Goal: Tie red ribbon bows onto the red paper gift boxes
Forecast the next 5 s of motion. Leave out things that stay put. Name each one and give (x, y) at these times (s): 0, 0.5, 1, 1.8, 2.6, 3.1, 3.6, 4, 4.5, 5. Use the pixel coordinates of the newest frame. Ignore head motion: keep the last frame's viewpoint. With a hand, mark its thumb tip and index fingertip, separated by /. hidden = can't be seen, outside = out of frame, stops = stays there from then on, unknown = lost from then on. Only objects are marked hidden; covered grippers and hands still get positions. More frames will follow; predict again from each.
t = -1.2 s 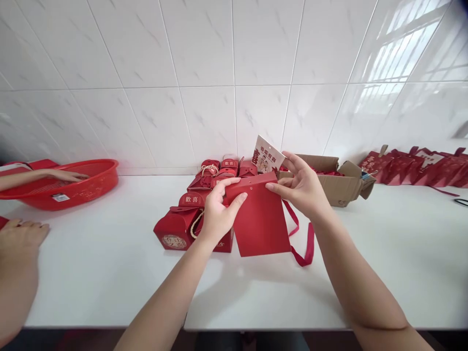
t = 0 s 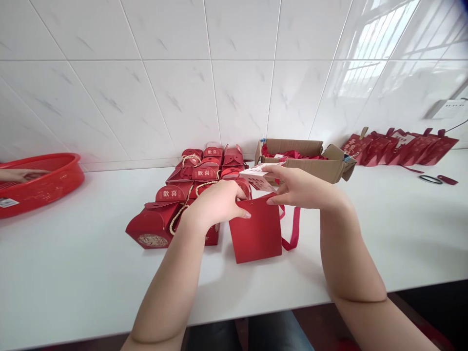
plain red paper gift box: (256, 229) (253, 227) (244, 275) (250, 232) (253, 234) (253, 234) (254, 234) (251, 227) (248, 228) (247, 239)
white printed wedding card: (257, 176) (263, 153) (289, 164) (258, 210) (253, 224) (255, 224) (256, 224) (251, 213) (248, 212) (248, 228)
left hand: (249, 217)/(244, 213) (247, 219)/(236, 212) (229, 253)/(218, 256) (237, 218)/(235, 207) (237, 212)/(242, 206) (249, 210)/(248, 212) (245, 211)/(245, 215) (244, 198)/(242, 202) (242, 195)/(238, 201) (247, 218)/(243, 219)
right hand: (270, 200)/(254, 177) (271, 173)/(270, 153) (309, 148)/(308, 144) (270, 196)/(273, 196) (261, 208)/(265, 210) (265, 207)/(264, 208) (261, 208)/(262, 212) (254, 197)/(257, 202) (252, 198)/(256, 202) (253, 214)/(268, 217)

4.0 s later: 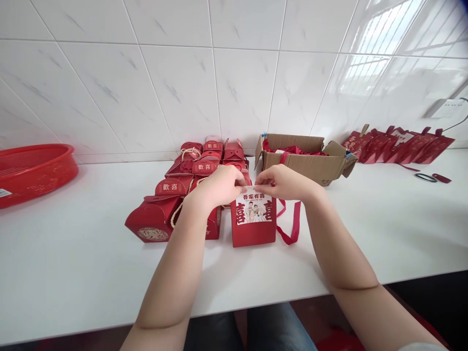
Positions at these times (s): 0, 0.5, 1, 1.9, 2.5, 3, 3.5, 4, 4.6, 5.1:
plain red paper gift box: (254, 220) (250, 222) (250, 232) (252, 234) (252, 234) (260, 244) (268, 247) (262, 246) (258, 235) (272, 247)
white printed wedding card: (254, 207) (251, 206) (252, 221) (254, 222) (254, 222) (258, 244) (268, 245) (265, 244) (257, 220) (272, 236)
short dark red strap: (256, 212) (256, 212) (256, 212) (256, 212) (256, 212) (256, 212) (256, 212) (268, 216) (292, 194) hidden
left hand: (247, 191)/(245, 195) (245, 189)/(240, 194) (251, 212)/(245, 213) (251, 213)/(251, 211) (253, 213)/(249, 212) (259, 248)/(257, 244) (260, 261)/(261, 258) (258, 247)/(255, 246) (256, 211)/(246, 211) (274, 225)/(266, 227)
right hand: (257, 191)/(260, 196) (255, 191)/(259, 196) (257, 208)/(272, 210) (259, 208)/(272, 212) (259, 208)/(272, 213) (275, 238)/(273, 238) (253, 198)/(263, 208) (262, 207)/(265, 209) (273, 183)/(268, 179) (273, 216)/(265, 219)

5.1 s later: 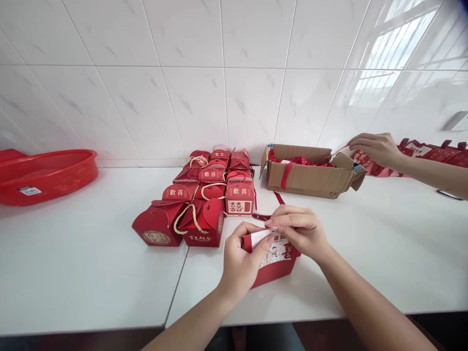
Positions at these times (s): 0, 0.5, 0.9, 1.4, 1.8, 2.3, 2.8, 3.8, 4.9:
plain red paper gift box: (271, 258) (266, 255) (269, 255) (270, 256) (270, 252) (270, 257) (269, 259) (266, 260) (251, 331)
white printed wedding card: (271, 248) (271, 248) (272, 248) (273, 250) (272, 246) (273, 243) (270, 245) (269, 251) (261, 324)
short dark red strap: (265, 218) (271, 214) (274, 212) (274, 215) (273, 217) (277, 217) (285, 241) (256, 243) (261, 311)
left hand: (274, 236)/(267, 237) (261, 227)/(271, 227) (265, 221)/(267, 231) (271, 207)/(269, 228) (261, 223)/(267, 215) (268, 239)/(260, 232) (268, 240)/(258, 233) (266, 248)/(261, 239) (268, 288)/(273, 281)
right hand: (273, 227)/(264, 229) (281, 226)/(270, 235) (280, 225)/(270, 234) (280, 225)/(270, 235) (279, 222)/(268, 231) (285, 218)/(279, 222) (291, 231)/(278, 241) (275, 234)/(276, 233) (286, 334)/(287, 328)

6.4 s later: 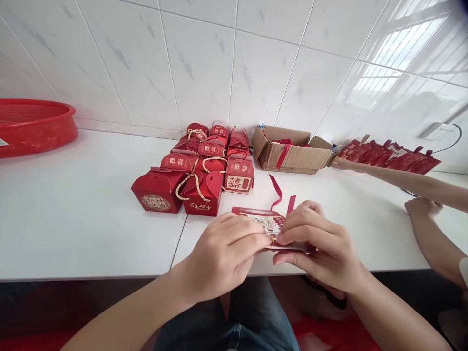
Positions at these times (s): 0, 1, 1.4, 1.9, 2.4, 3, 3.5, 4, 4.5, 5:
plain red paper gift box: (262, 228) (262, 227) (262, 228) (266, 227) (276, 228) (272, 227) (265, 223) (265, 224) (268, 223) (264, 224)
white printed wedding card: (268, 229) (264, 225) (264, 226) (270, 225) (270, 222) (274, 221) (267, 215) (268, 215) (269, 215) (266, 217)
short dark red strap: (276, 243) (268, 233) (268, 235) (273, 236) (277, 235) (282, 210) (278, 194) (274, 188) (271, 185) (269, 190)
left hand: (259, 243)/(273, 248) (269, 241)/(276, 230) (269, 243)/(275, 232) (263, 234)/(271, 237) (262, 233)/(268, 237) (262, 206)/(264, 210) (267, 201)/(264, 193) (267, 200)/(261, 196) (268, 203)/(263, 200) (267, 206)/(258, 202)
right hand: (274, 258)/(282, 246) (278, 238)/(271, 238) (278, 240)/(271, 240) (273, 239)/(276, 234) (267, 242)/(267, 230) (267, 214)/(270, 213) (282, 198)/(283, 198) (271, 189)/(274, 190) (268, 188)/(269, 188) (269, 203)/(270, 201)

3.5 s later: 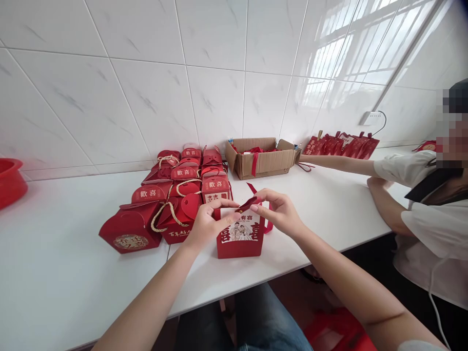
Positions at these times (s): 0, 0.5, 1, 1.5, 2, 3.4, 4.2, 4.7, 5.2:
plain red paper gift box: (240, 235) (239, 236) (240, 234) (238, 237) (237, 237) (329, 195) (332, 151) hidden hidden
white printed wedding card: (240, 227) (240, 227) (240, 226) (238, 229) (237, 230) (334, 190) (338, 149) hidden hidden
short dark red strap: (246, 205) (241, 201) (237, 199) (237, 204) (236, 204) (341, 172) (340, 137) hidden hidden
left hand: (240, 213)/(238, 206) (240, 212)/(236, 209) (242, 215)/(238, 213) (242, 217)/(234, 216) (237, 217)/(234, 218) (250, 233)/(248, 216) (264, 262)/(262, 240) (269, 275)/(277, 247) (268, 274)/(277, 249)
right hand: (251, 207)/(253, 207) (239, 202)/(242, 202) (236, 201)/(237, 202) (241, 215)/(243, 212) (241, 216)/(246, 216) (327, 219)/(348, 209) (310, 198)/(314, 189) (294, 131)/(296, 117) (254, 193)/(259, 190)

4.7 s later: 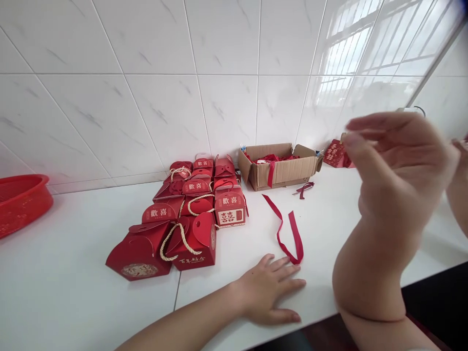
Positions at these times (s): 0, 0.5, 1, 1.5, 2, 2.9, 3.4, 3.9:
long red ribbon: (287, 238) (288, 234) (287, 236) (288, 236) (289, 234) (290, 254) (297, 253) (298, 252)
red gift box with rope handle and gold lettering: (192, 243) (192, 243) (192, 243) (196, 243) (195, 242) (231, 252) (247, 252) (248, 252)
left hand: (303, 324)/(309, 282) (302, 323)/(309, 284) (303, 326)/(307, 285) (169, 244)/(182, 223) (171, 273)/(180, 272) (244, 251)/(225, 227) (243, 246)/(241, 228) (239, 239)/(237, 232)
right hand: (340, 143)/(342, 124) (272, 206)/(278, 203) (267, 205)/(274, 202) (272, 189)/(276, 189) (269, 206)/(272, 202) (272, 226)/(260, 222) (277, 236)/(264, 232) (268, 238)/(260, 236)

